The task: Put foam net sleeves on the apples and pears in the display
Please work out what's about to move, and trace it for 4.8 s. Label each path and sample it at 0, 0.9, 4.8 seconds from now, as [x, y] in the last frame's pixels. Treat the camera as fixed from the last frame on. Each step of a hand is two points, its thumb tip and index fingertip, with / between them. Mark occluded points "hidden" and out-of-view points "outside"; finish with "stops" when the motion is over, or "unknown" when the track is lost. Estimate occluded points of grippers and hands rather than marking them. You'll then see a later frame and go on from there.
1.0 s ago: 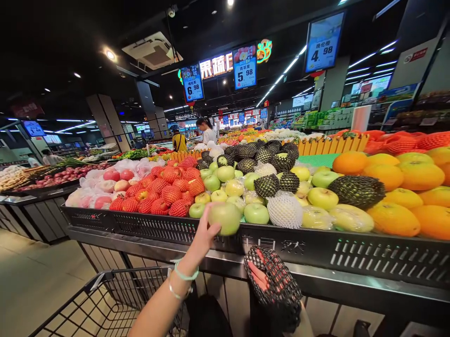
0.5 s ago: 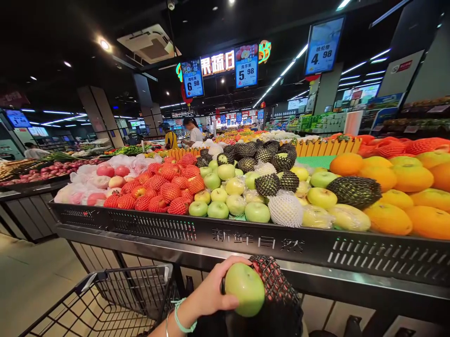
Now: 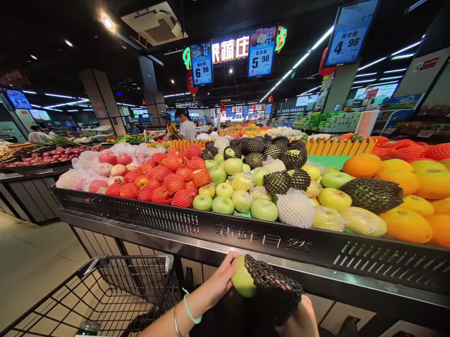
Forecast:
green apple: [245, 277] [247, 272] [277, 170]
black foam net sleeve: [273, 288] [255, 272] [279, 170]
left hand: [239, 266]/[243, 262] [250, 281]/[246, 261] [56, 305]/[57, 312]
right hand: [274, 291]/[269, 303] [258, 297]/[243, 293] [287, 198]/[283, 188]

